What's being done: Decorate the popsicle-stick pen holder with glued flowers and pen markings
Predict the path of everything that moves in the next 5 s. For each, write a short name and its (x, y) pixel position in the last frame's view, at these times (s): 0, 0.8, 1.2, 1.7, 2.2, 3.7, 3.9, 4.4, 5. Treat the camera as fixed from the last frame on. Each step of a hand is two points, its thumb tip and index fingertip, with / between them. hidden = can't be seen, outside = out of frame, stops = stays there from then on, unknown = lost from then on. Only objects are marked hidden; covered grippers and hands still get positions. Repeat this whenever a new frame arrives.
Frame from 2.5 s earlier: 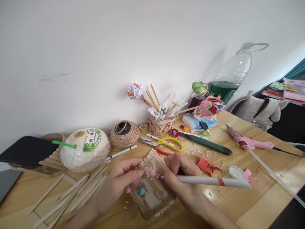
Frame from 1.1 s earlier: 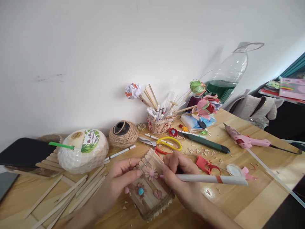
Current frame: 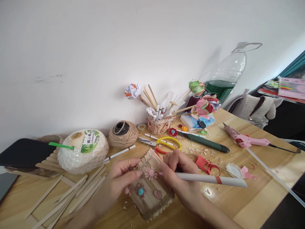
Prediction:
white marker cap: (234, 182) (234, 181) (229, 183) (233, 185) (233, 185) (233, 188) (230, 187) (233, 187) (237, 184)

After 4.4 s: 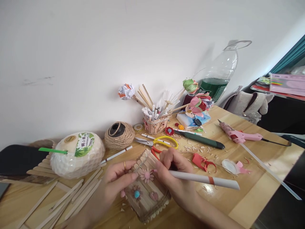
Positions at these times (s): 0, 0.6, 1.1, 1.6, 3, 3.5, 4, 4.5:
popsicle-stick pen holder with flower decorations: (146, 187) (146, 187) (147, 202) (148, 203) (148, 202) (148, 201) (149, 202) (135, 174)
white dual-tip pink and orange marker: (194, 177) (197, 176) (194, 178) (196, 187) (194, 188) (194, 188) (185, 166) (194, 163)
white marker cap: (226, 183) (230, 180) (225, 171) (229, 184) (226, 185) (228, 186) (207, 151) (224, 157)
left hand: (139, 172)/(147, 170) (138, 173)/(145, 172) (140, 188)/(150, 194) (142, 192)/(152, 195) (141, 191)/(150, 194) (142, 191)/(150, 195) (141, 192)/(152, 203) (129, 169)/(137, 169)
right hand: (157, 161)/(169, 174) (158, 160)/(169, 172) (153, 171)/(169, 180) (153, 177)/(171, 190) (149, 176)/(167, 188) (150, 176)/(168, 189) (157, 163)/(170, 174) (184, 142)/(172, 168)

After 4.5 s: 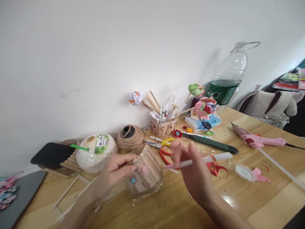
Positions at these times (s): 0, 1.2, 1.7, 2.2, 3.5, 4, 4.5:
popsicle-stick pen holder with flower decorations: (144, 172) (148, 161) (146, 167) stops
white dual-tip pink and orange marker: (196, 162) (196, 167) (296, 197) outside outside outside outside
white marker cap: (224, 156) (213, 153) outside (271, 215) hidden hidden hidden
left hand: (139, 166)/(146, 167) (156, 175)/(162, 165) (152, 184)/(158, 168) outside outside unknown
right hand: (187, 143)/(176, 166) (203, 145)/(193, 148) outside/(270, 174) outside unknown

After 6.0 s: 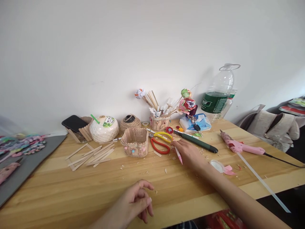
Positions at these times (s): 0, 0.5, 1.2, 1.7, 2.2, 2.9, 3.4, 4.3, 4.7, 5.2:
popsicle-stick pen holder with flower decorations: (135, 142) (135, 142) (141, 145) (143, 152) (143, 157) stops
white dual-tip pink and orange marker: (177, 153) (187, 136) (179, 123) (168, 122) (167, 133) (165, 136) stops
left hand: (156, 197)/(153, 193) (127, 141)/(131, 140) (139, 132)/(141, 137) (141, 137)/(141, 144) (140, 140)/(140, 148) (139, 141)/(139, 149) stops
right hand: (179, 152)/(172, 149) (181, 135)/(171, 127) (173, 122)/(175, 125) (151, 124)/(158, 130) (145, 130)/(154, 137) (145, 131)/(153, 140) (144, 132)/(152, 140) (146, 132)/(153, 139) stops

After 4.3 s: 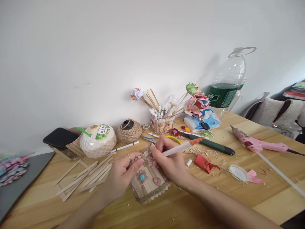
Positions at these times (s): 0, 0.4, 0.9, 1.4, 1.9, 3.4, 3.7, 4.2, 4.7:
right hand: (151, 147)/(162, 156) (152, 147)/(162, 156) (152, 146)/(163, 156) (151, 147)/(162, 158) (154, 148)/(165, 158) (158, 149)/(167, 159) (157, 150)/(165, 159) stops

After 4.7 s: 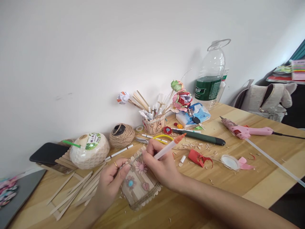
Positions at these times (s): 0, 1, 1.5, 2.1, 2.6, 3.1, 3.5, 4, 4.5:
white dual-tip pink and orange marker: (165, 150) (162, 150) (162, 149) (162, 151) (162, 151) (170, 145) (170, 157) (166, 161) (167, 160)
right hand: (143, 154)/(152, 161) (139, 154)/(151, 164) (140, 153)/(152, 162) (139, 156)/(152, 165) (139, 156)/(153, 165) (144, 142)/(153, 148) (143, 152)/(156, 162) (138, 153)/(152, 164) (138, 154)/(151, 164)

